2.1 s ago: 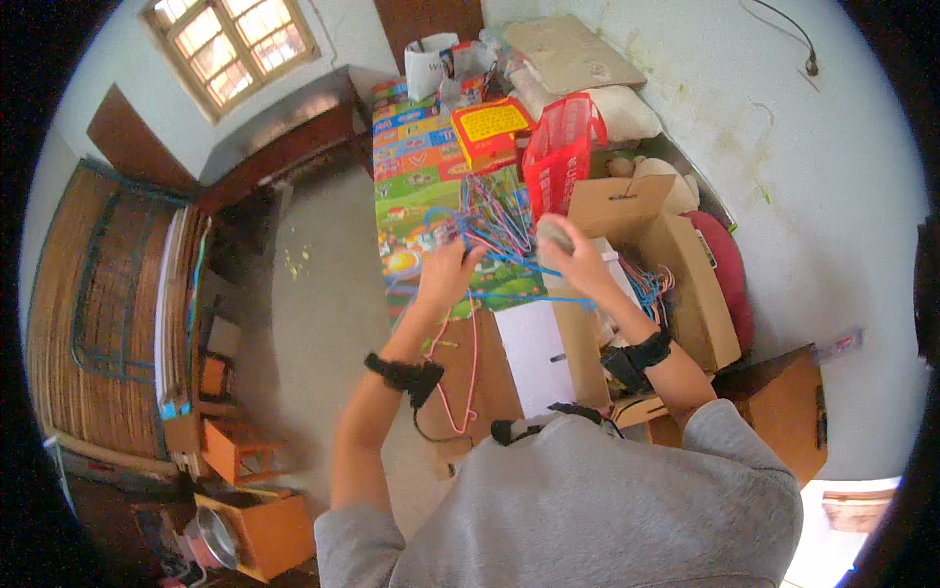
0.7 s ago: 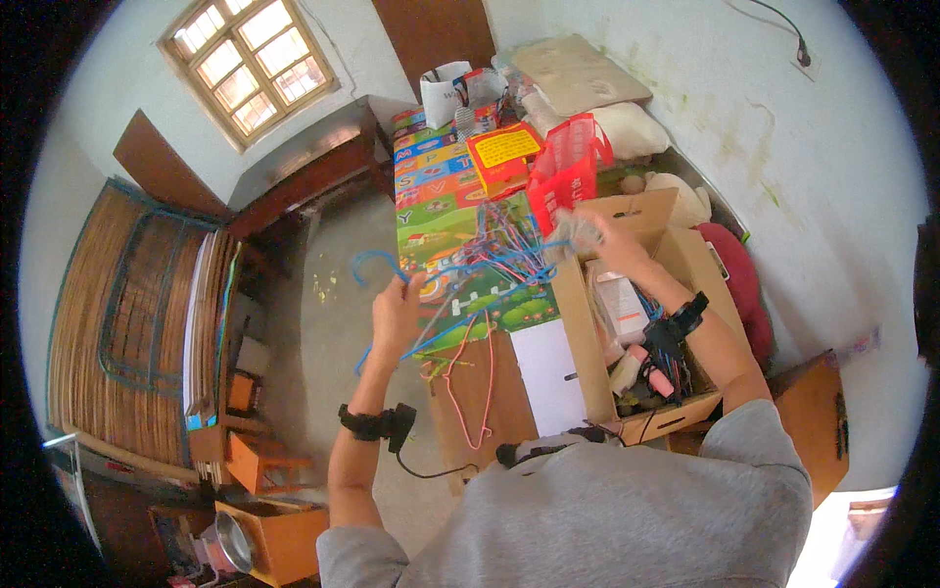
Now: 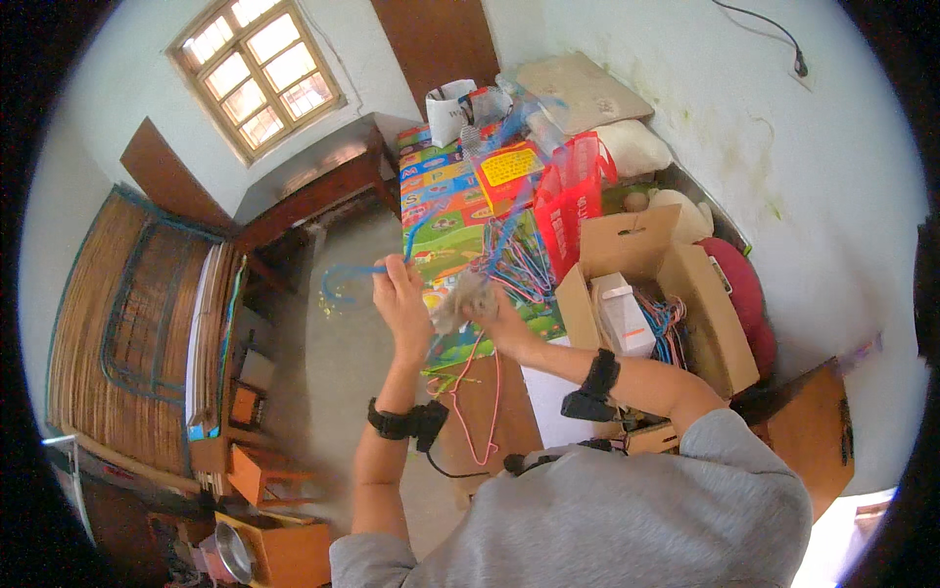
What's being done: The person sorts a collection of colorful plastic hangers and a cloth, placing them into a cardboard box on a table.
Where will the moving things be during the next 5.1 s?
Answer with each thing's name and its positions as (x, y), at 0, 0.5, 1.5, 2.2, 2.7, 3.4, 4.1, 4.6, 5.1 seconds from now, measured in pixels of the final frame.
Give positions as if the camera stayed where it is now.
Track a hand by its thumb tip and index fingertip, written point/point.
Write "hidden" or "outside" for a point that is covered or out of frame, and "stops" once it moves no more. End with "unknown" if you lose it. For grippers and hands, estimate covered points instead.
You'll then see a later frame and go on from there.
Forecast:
blue plastic hanger: (455, 243) (460, 245) (385, 271) (470, 346) (554, 308) (706, 329) (667, 339) (675, 332) hidden
gray cloth: (463, 301) (491, 251) (511, 323) (559, 361) (632, 403) (714, 389) (670, 380) (695, 388) (637, 409)
left hand: (395, 259)/(411, 267) (406, 264)/(420, 297) (336, 284)/(359, 311) (496, 343)/(477, 343) (608, 364)/(599, 344) (717, 328)/(712, 309) (666, 313)/(667, 304) (529, 366)/(527, 363) (491, 436)/(489, 443)
right hand: (469, 294)/(475, 274) (492, 248)/(494, 236) (500, 325)/(503, 313) (560, 365)/(556, 331) (626, 386)/(636, 383) (722, 351)/(718, 361) (676, 361)/(677, 366) (697, 358)/(700, 365) (648, 373)/(654, 381)

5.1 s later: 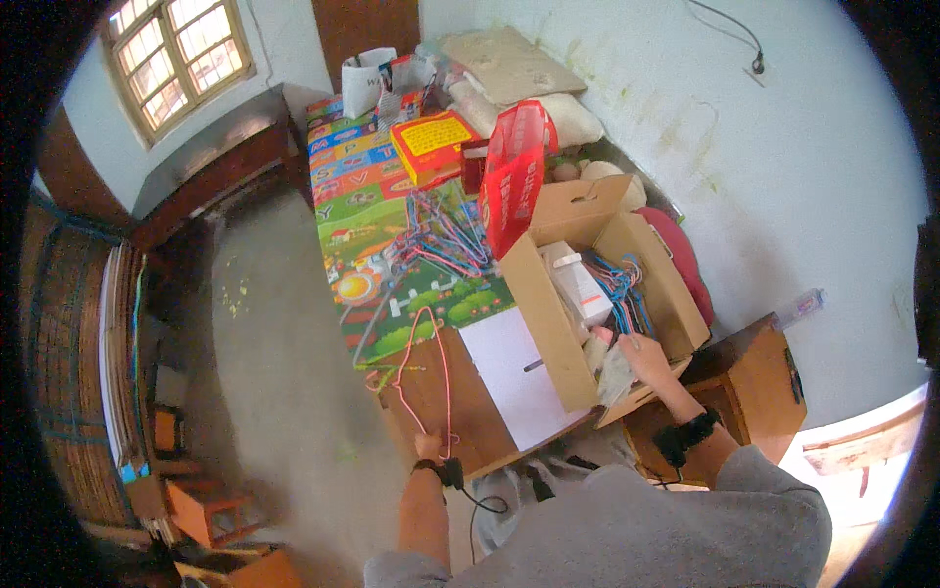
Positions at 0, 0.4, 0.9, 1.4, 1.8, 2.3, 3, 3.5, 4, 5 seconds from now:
pink plastic hanger: (425, 378) (425, 378) (433, 395) (482, 429) (391, 505) (391, 581) (515, 550) (594, 459) (660, 434) (648, 335)
gray cloth: (614, 375) (603, 426) (584, 453) (486, 472) (412, 484) (451, 486) (627, 429) (707, 393) (713, 387) (670, 351)
left hand: (443, 425)/(441, 432) (444, 434)/(427, 437) (435, 421)/(453, 423) (472, 483)/(468, 477) (396, 541)/(401, 535) (364, 573)/(373, 571) (407, 549)/(412, 553) (495, 494)/(489, 500) (577, 439)/(563, 441) (654, 317)/(639, 328)
right hand: (623, 339)/(625, 346) (613, 393)/(615, 399) (612, 430)/(594, 433) (497, 484)/(486, 454) (424, 478)/(423, 453) (471, 482)/(448, 470) (654, 424)/(655, 401) (704, 405)/(732, 366) (702, 391)/(717, 361) (667, 351)/(660, 339)

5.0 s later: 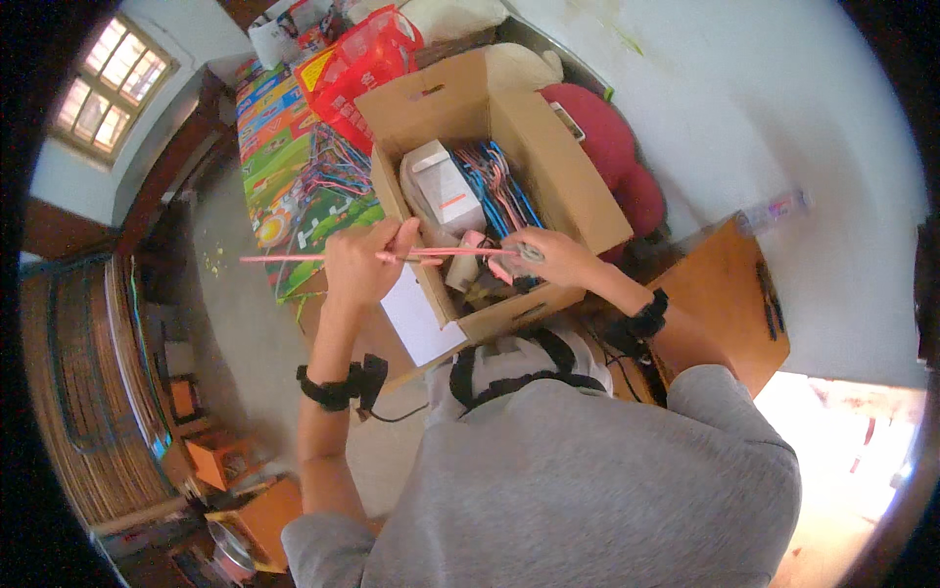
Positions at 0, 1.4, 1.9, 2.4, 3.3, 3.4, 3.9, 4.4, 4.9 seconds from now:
pink plastic hanger: (394, 254) (546, 166) (534, 177) (523, 204) (526, 192) (522, 188) (511, 197) (511, 198) (497, 174)
gray cloth: (520, 262) (573, 255) (557, 245) (574, 218) (543, 258) (540, 259) (537, 276) (541, 263) (514, 237)
left hand: (415, 227)/(397, 244) (546, 140)/(550, 137) (524, 139)/(516, 121) (506, 131)/(490, 133) (526, 179)/(503, 156) (529, 181)/(506, 158) (525, 205)/(506, 175) (516, 197)/(511, 170) (386, 224)/(383, 214)
right hand: (512, 261)/(506, 246) (579, 248)/(582, 242) (563, 239)/(563, 232) (576, 204)/(577, 201) (534, 236)/(538, 233) (530, 242)/(534, 240) (525, 255)/(528, 249) (532, 253)/(533, 229) (503, 227)/(498, 217)

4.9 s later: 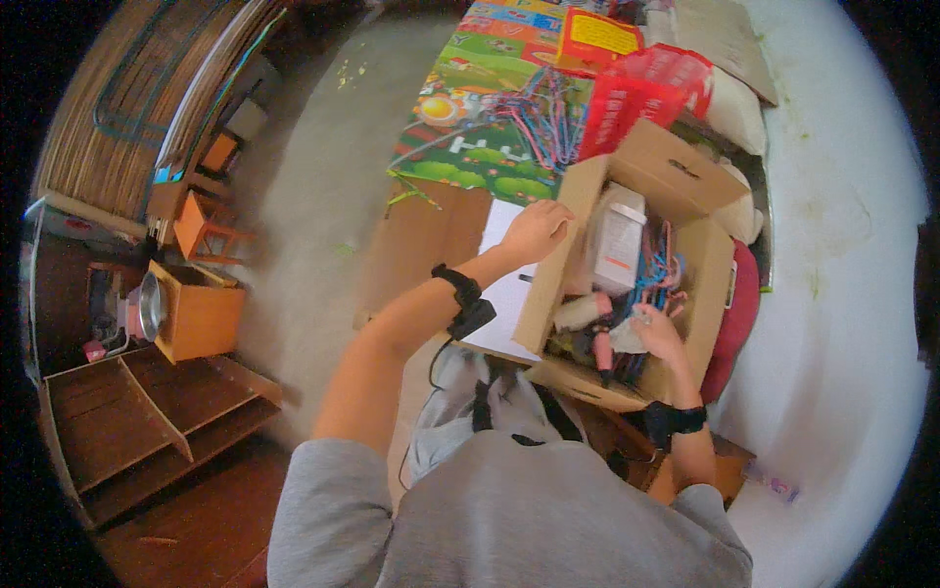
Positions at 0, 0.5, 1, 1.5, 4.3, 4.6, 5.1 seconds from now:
pale lavender plastic hanger: hidden hidden hidden hidden (707, 320) (685, 385) (706, 323)
gray cloth: (630, 332) (475, 237) (529, 210) (560, 185) (619, 356) (716, 336) (619, 351)
left hand: (564, 230)/(569, 221) (475, 229)/(465, 201) (454, 210)/(451, 189) (459, 219)/(449, 190) (712, 277)/(685, 308) (696, 356)/(665, 372) (706, 297)/(682, 323)
right hand: (632, 320)/(633, 306) (486, 230)/(476, 226) (535, 188)/(537, 196) (565, 165)/(574, 166) (627, 364)/(635, 335) (747, 347)/(732, 327) (634, 353)/(631, 337)

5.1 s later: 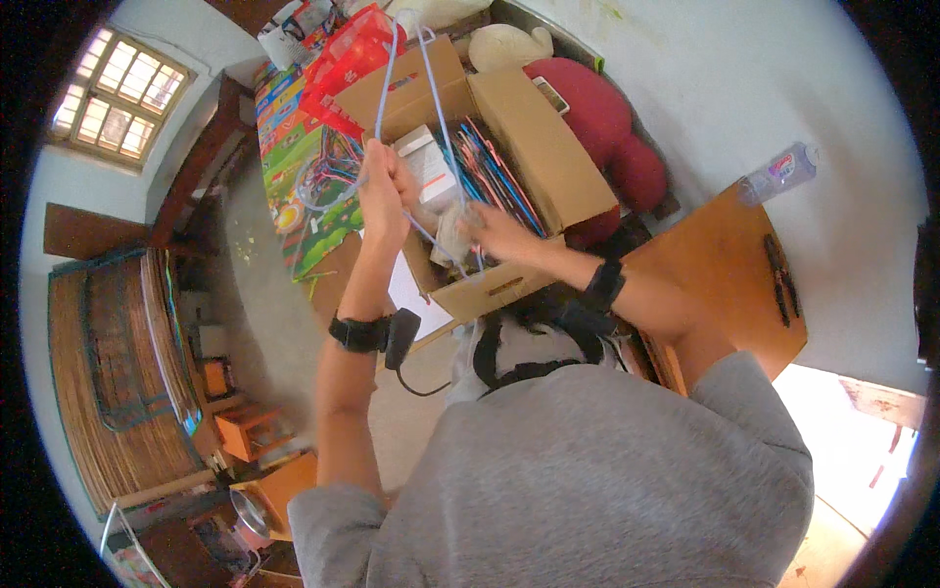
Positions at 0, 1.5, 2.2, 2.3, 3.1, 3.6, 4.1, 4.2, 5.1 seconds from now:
pale lavender plastic hanger: (411, 147) (484, 129) (542, 177) (540, 180) (533, 187) (520, 184) hidden hidden hidden
gray cloth: (455, 232) (511, 238) (566, 226) (566, 227) (556, 242) (533, 216) stops
left hand: (376, 139)/(390, 170) (470, 118)/(480, 142) (544, 165)/(538, 163) (544, 167)/(539, 165) (538, 188)/(530, 177) (518, 187)/(514, 187) (466, 251)/(462, 257) (464, 270)/(459, 277) (379, 267)/(385, 264)
right hand: (456, 221)/(463, 215) (501, 228)/(513, 226) (550, 199)/(565, 203) (550, 198)/(563, 200) (541, 224)/(547, 214) (528, 198)/(531, 189) (495, 244)/(501, 239) (492, 247)/(503, 243) (524, 191)/(533, 190)

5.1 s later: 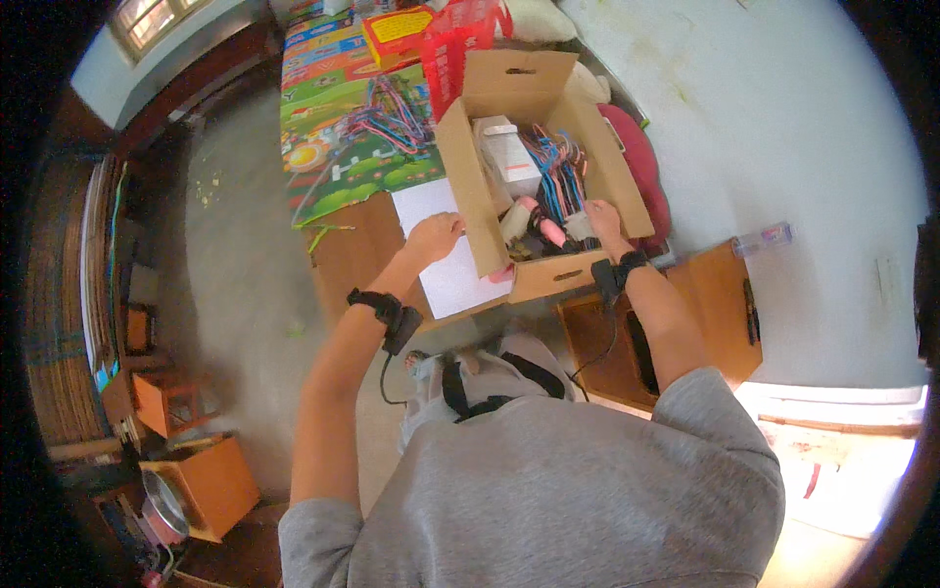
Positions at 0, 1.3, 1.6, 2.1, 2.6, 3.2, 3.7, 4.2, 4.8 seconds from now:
pink plastic hanger: (566, 169) (614, 143) (632, 92) (607, 150) (669, 164) (593, 151) (562, 156) (561, 172) (560, 171)
gray cloth: (580, 226) (623, 142) (656, 122) (661, 167) (688, 192) hidden hidden hidden hidden
left hand: (461, 226)/(460, 226) (603, 188)/(582, 177) (585, 160)/(584, 151) (510, 121)/(533, 107) (583, 96)/(587, 67) (547, 179)/(555, 166) (546, 183)/(551, 163) (548, 185)/(552, 168) (555, 183)/(559, 165)
right hand: (589, 202)/(590, 204) (636, 115)/(626, 124) (674, 92)/(661, 94) (640, 156)/(640, 148) (696, 151)/(684, 160) (589, 155)/(590, 162) (552, 163)/(556, 170) (561, 167)/(562, 171) (556, 174)/(555, 174)

